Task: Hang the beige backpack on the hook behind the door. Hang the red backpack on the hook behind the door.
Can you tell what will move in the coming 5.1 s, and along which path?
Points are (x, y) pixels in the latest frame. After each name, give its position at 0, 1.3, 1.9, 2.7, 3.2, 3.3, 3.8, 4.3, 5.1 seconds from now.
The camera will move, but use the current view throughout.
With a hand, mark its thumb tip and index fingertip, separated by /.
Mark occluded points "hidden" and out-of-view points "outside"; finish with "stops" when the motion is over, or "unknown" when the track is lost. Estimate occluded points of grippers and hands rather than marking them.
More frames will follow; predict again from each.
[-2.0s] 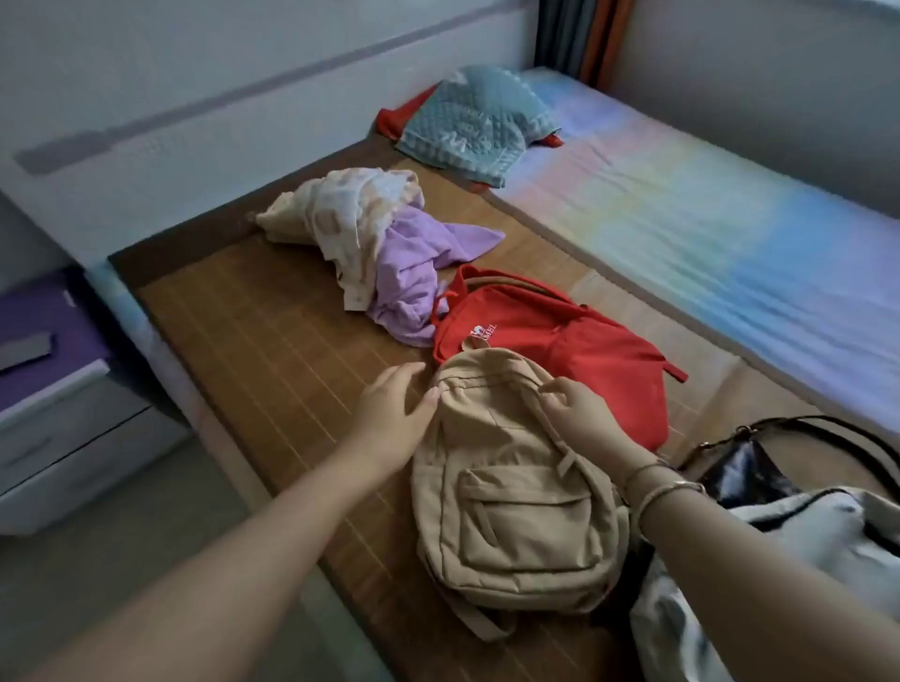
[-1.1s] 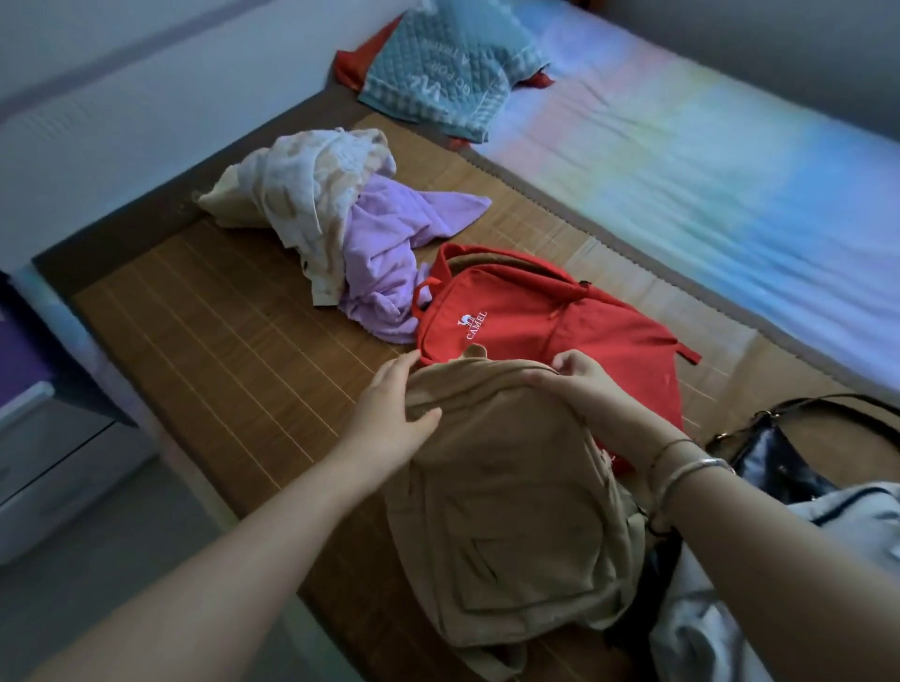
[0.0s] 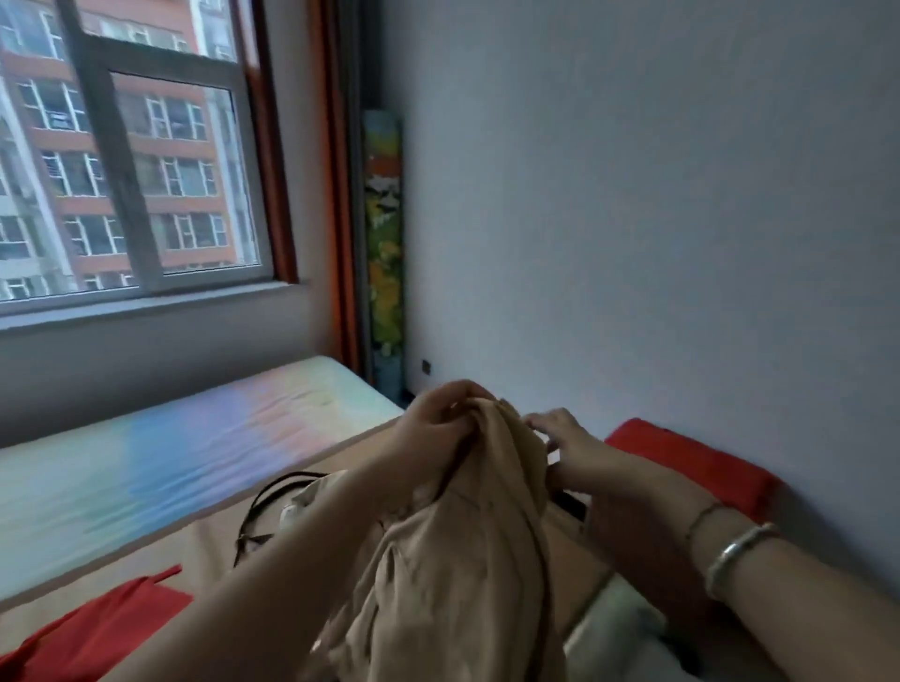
beige backpack: (457, 555) outside hidden hidden hidden hidden hidden hidden hidden

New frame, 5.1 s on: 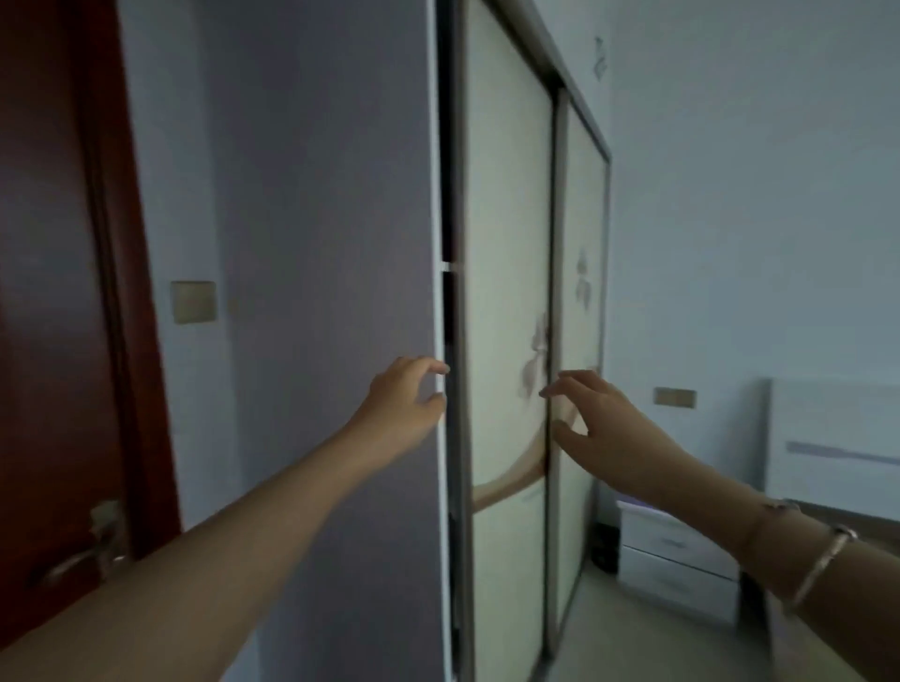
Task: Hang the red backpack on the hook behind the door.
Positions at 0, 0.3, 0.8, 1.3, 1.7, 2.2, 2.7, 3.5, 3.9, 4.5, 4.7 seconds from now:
left hand: (441, 390)/(449, 364) (638, 427)/(646, 409) (840, 488)/(853, 479) outside outside outside outside outside outside outside outside
right hand: (551, 419)/(536, 388) (711, 461)/(694, 430) outside outside outside outside outside outside outside outside outside

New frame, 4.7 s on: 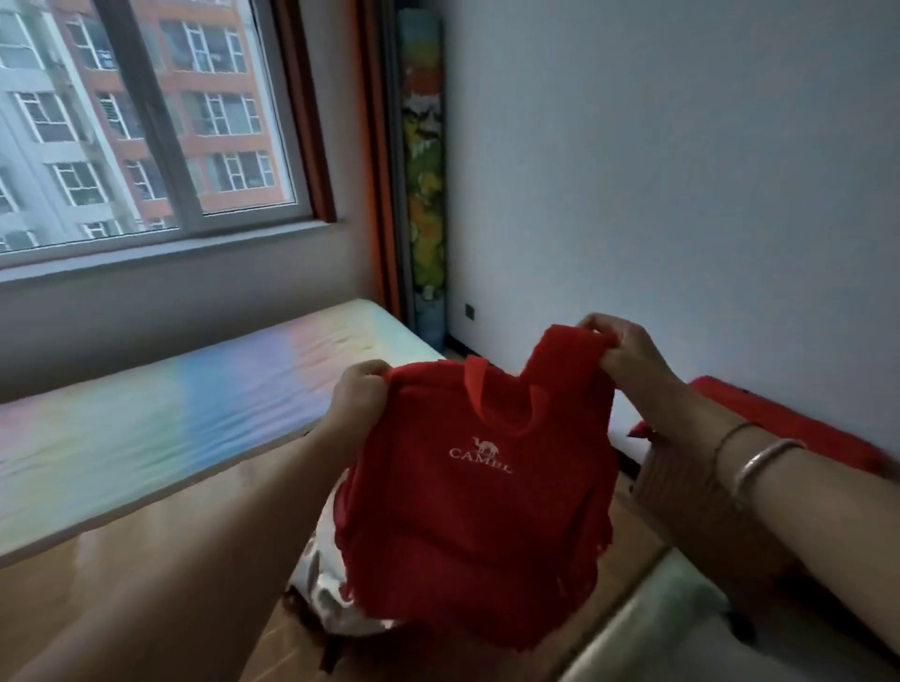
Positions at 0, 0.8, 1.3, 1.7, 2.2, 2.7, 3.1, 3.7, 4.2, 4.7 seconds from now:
red backpack: (478, 499) outside outside hidden hidden hidden hidden hidden hidden hidden
left hand: (374, 403)/(402, 394) outside unknown
right hand: (576, 356)/(570, 351) outside unknown

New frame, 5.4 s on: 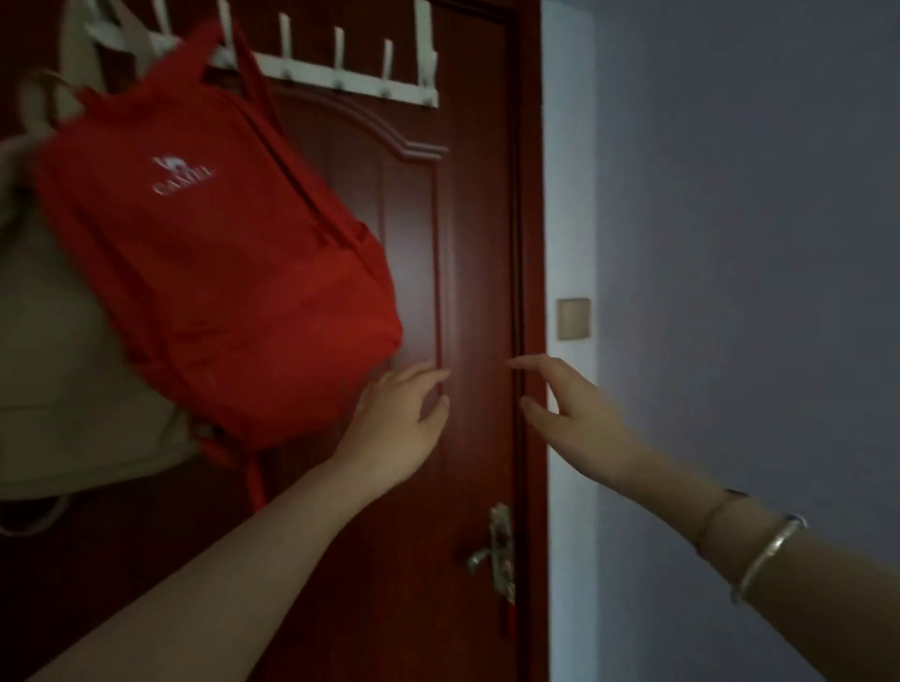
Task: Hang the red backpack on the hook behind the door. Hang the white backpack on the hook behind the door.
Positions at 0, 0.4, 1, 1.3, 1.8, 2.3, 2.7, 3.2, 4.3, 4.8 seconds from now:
left hand: (448, 396)/(453, 367) (868, 525)/(860, 478) unknown
right hand: (524, 394)/(505, 355) outside unknown

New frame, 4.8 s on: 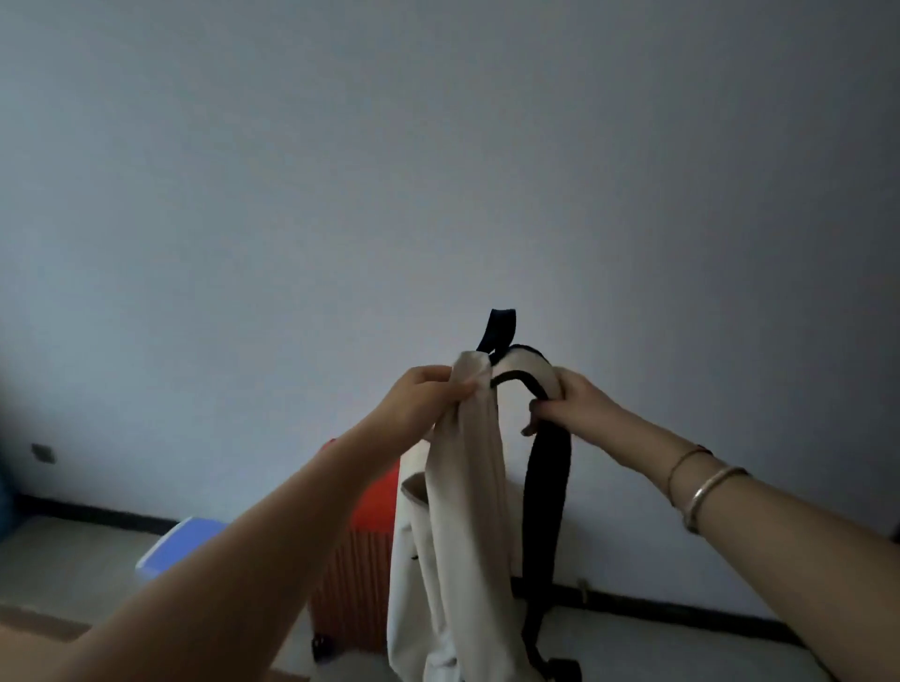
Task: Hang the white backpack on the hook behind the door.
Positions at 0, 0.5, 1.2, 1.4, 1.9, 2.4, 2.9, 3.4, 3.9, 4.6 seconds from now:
white backpack: (457, 548) (812, 491) outside outside outside outside outside outside outside hidden
left hand: (478, 388)/(483, 404) outside/(895, 291) outside outside unknown
right hand: (529, 413)/(526, 399) outside/(887, 299) outside unknown

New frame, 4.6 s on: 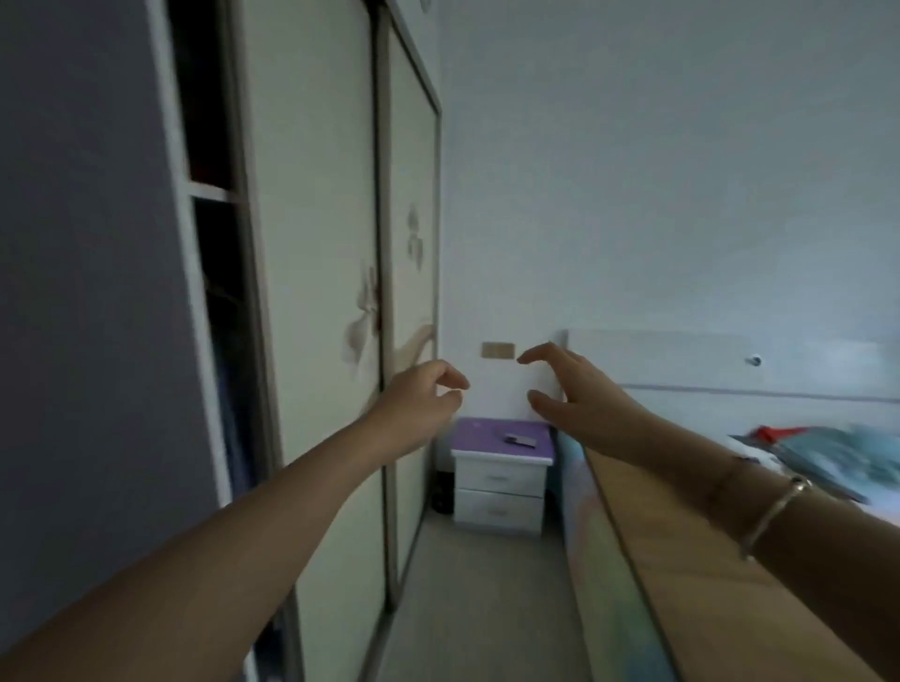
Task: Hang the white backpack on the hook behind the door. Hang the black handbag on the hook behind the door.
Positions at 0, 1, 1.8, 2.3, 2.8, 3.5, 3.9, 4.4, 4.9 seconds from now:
left hand: (457, 391)/(470, 382) outside outside outside outside outside outside unknown
right hand: (528, 386)/(516, 352) outside outside outside outside outside unknown

